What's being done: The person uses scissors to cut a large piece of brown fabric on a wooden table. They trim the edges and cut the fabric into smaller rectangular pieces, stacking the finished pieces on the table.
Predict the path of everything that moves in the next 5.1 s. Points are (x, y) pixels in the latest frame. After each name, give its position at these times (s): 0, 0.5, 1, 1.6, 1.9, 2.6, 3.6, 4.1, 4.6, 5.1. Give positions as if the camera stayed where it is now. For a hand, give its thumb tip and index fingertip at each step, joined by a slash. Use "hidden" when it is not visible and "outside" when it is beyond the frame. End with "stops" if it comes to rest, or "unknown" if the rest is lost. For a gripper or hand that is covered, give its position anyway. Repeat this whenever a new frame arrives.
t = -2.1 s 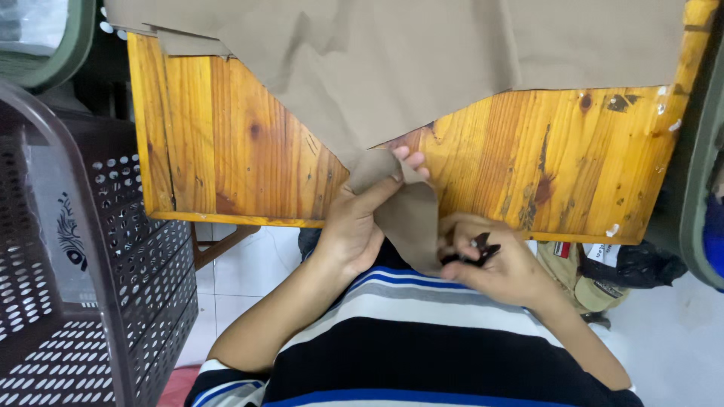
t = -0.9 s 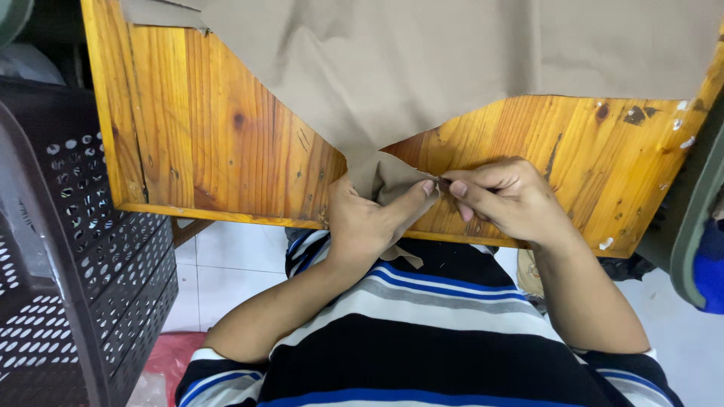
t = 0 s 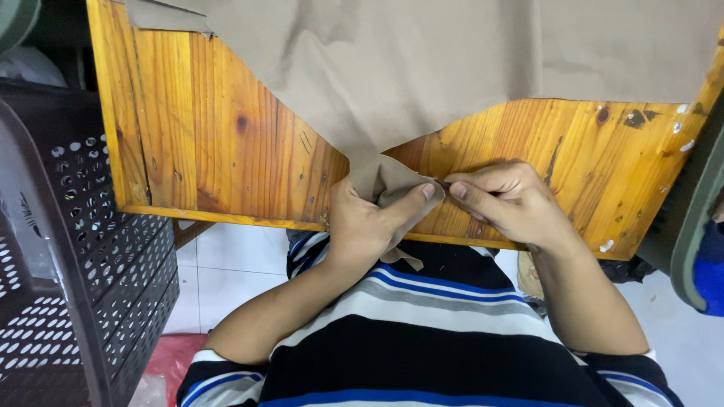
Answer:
large brown fabric piece: (458, 52) (455, 51) (456, 52) (457, 52) (458, 53) (454, 53) (460, 52) (460, 54) (467, 49) (487, 38)
small black thread snips: (446, 185) (444, 187) (443, 186) (437, 186) (439, 188) (430, 187) (426, 181) (426, 182) (464, 158) (455, 166)
right hand: (453, 189)/(443, 204) (453, 192)/(438, 198) (449, 189)/(432, 194) (444, 192)/(429, 187) (444, 193)/(428, 187) (436, 191)/(421, 184) (435, 185)/(416, 180) (437, 186)/(419, 189) (470, 161)/(447, 169) (419, 179)/(414, 172)

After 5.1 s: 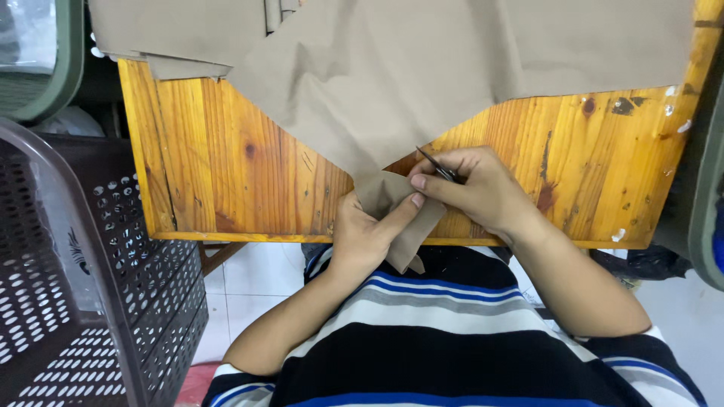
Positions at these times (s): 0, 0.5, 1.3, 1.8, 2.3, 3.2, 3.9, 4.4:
large brown fabric piece: (452, 52) (440, 60) (427, 69) (422, 70) (421, 71) (423, 72) (417, 74) (417, 75)
small black thread snips: (441, 168) (433, 151) (419, 189) (415, 185) (421, 185) (415, 185) (411, 189) (406, 188)
left hand: (418, 196)/(414, 199) (397, 176)/(404, 189) (402, 183)/(401, 192) (401, 183)/(401, 196) (396, 182)/(395, 198) (397, 189)/(398, 201) stops
right hand: (409, 183)/(405, 178) (408, 163)/(403, 163) (431, 186)/(421, 196) (418, 184)/(420, 195) (428, 181)/(429, 192) (424, 182)/(429, 195) (413, 186)/(422, 199) (408, 185)/(415, 196)

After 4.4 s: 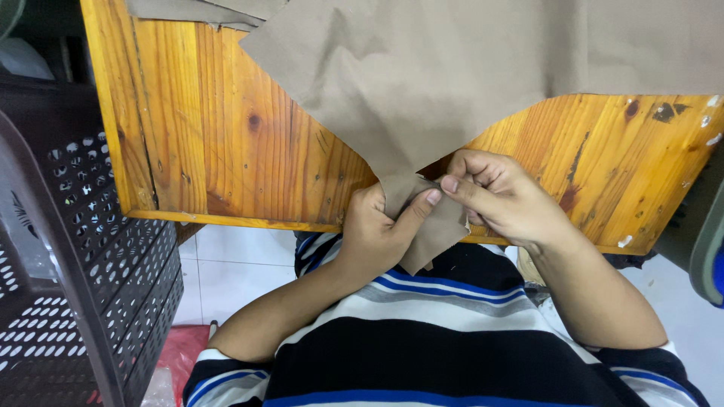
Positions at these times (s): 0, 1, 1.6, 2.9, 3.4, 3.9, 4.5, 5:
large brown fabric piece: (484, 54) (491, 50) (539, 37) (557, 11) (550, 20) (543, 19) (546, 19) (550, 19)
small black thread snips: (439, 184) (489, 193) (480, 152) (495, 146) (457, 180) (445, 176) stops
left hand: (439, 189)/(435, 205) (433, 195)/(432, 199) (453, 191)/(448, 193) (444, 195)/(433, 197) (457, 196)/(452, 191) (446, 196)/(443, 189) stops
right hand: (443, 181)/(448, 193) (463, 202)/(450, 182) (432, 170)/(434, 163) (453, 158)/(449, 158) (466, 181)/(470, 223) (455, 178)/(438, 191) (457, 179)/(448, 203) (452, 177)/(440, 195)

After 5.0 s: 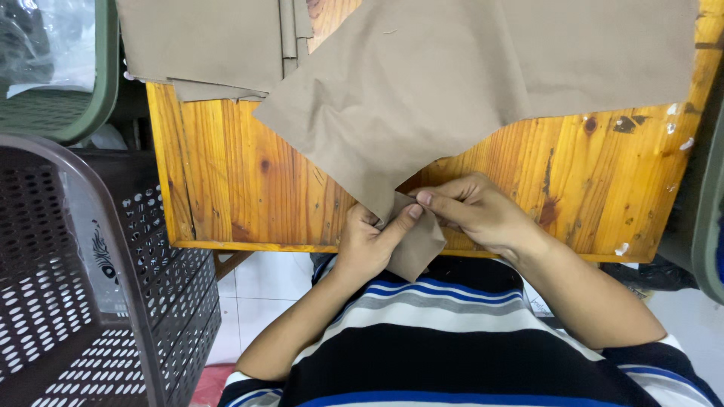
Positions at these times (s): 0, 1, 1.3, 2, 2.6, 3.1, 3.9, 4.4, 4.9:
large brown fabric piece: (473, 68) (475, 70) (477, 70) (496, 57) (503, 63) (502, 55) (505, 55) stops
small black thread snips: (413, 197) (413, 196) (416, 195) (501, 171) (457, 170) (435, 187) (429, 183) stops
left hand: (418, 210)/(416, 210) (418, 212)/(416, 212) (425, 209)/(422, 208) (433, 210)/(425, 200) (448, 217)/(427, 181) (458, 212)/(447, 183) (447, 212)/(436, 177) (445, 216)/(432, 185) (450, 217)/(440, 188)
right hand: (416, 195)/(408, 211) (415, 196)/(415, 218) (419, 192)/(419, 215) (460, 164)/(452, 166) (420, 180)/(424, 186) (441, 189)/(422, 183) (431, 185)/(413, 177) (431, 181)/(416, 187) (432, 182)/(417, 187)

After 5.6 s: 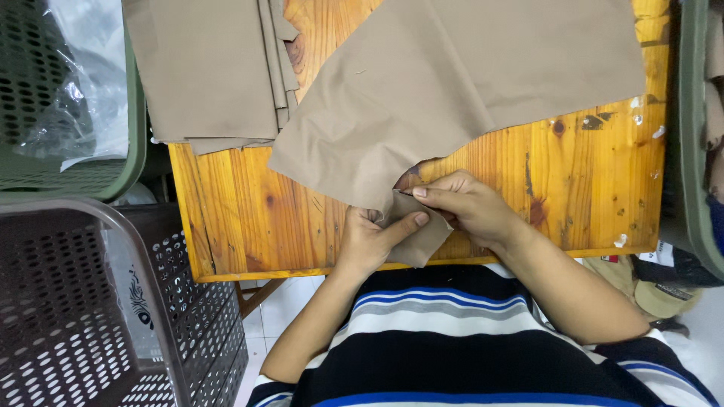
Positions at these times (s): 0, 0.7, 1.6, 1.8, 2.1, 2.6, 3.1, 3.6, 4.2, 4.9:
large brown fabric piece: (457, 79) (458, 78) (480, 51) (479, 38) (483, 17) (477, 12) (462, 14) (465, 19) stops
small black thread snips: (408, 193) (410, 192) (478, 103) (514, 36) (514, 8) (459, 73) (451, 81) (451, 85) stops
left hand: (433, 213)/(427, 201) (436, 213)/(428, 197) (416, 134)/(387, 109) (443, 73)/(423, 42) (424, 49)/(405, 34) (445, 48)/(418, 31) (450, 54)/(417, 47) (437, 64)/(406, 54) stops
right hand: (415, 192)/(432, 221) (414, 194)/(421, 216) (449, 106)/(446, 108) (480, 38)/(481, 45) (491, 14)/(481, 29) (466, 57)/(446, 60) (458, 57)/(437, 83) (455, 65)/(442, 86) (461, 57)/(449, 88) (463, 56)/(448, 93)

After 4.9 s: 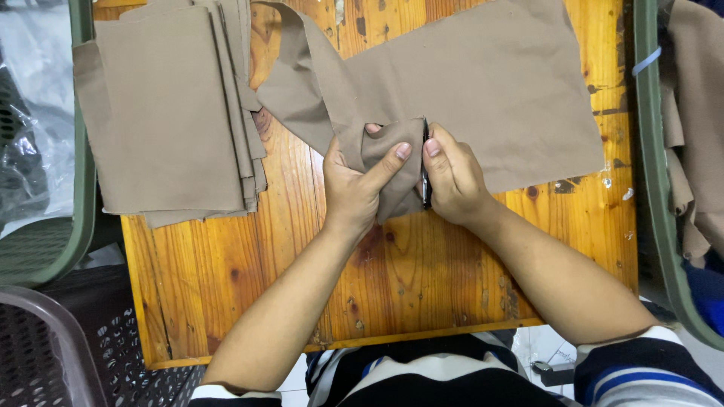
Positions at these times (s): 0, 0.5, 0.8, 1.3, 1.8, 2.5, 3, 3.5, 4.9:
large brown fabric piece: (436, 99) (435, 98) (429, 98) (422, 103) (422, 104) (423, 104) (422, 102) (425, 100) (419, 104)
small black thread snips: (427, 164) (430, 163) (455, 137) (420, 140) (417, 143) (422, 134) (443, 130) (451, 129) (420, 167)
left hand: (408, 145)/(377, 130) (407, 147)/(376, 130) (392, 142)/(364, 117) (391, 139)/(359, 122) (394, 140)/(361, 121) (390, 141)/(359, 122) (409, 148)/(333, 91) (422, 157)/(363, 92) (408, 145)/(369, 99)
right hand: (433, 137)/(420, 170) (435, 132)/(422, 165) (453, 114)/(438, 120) (418, 153)/(412, 133) (417, 149)/(412, 138) (424, 132)/(413, 126) (429, 138)/(424, 126) (419, 131)/(423, 125) (429, 143)/(411, 161)

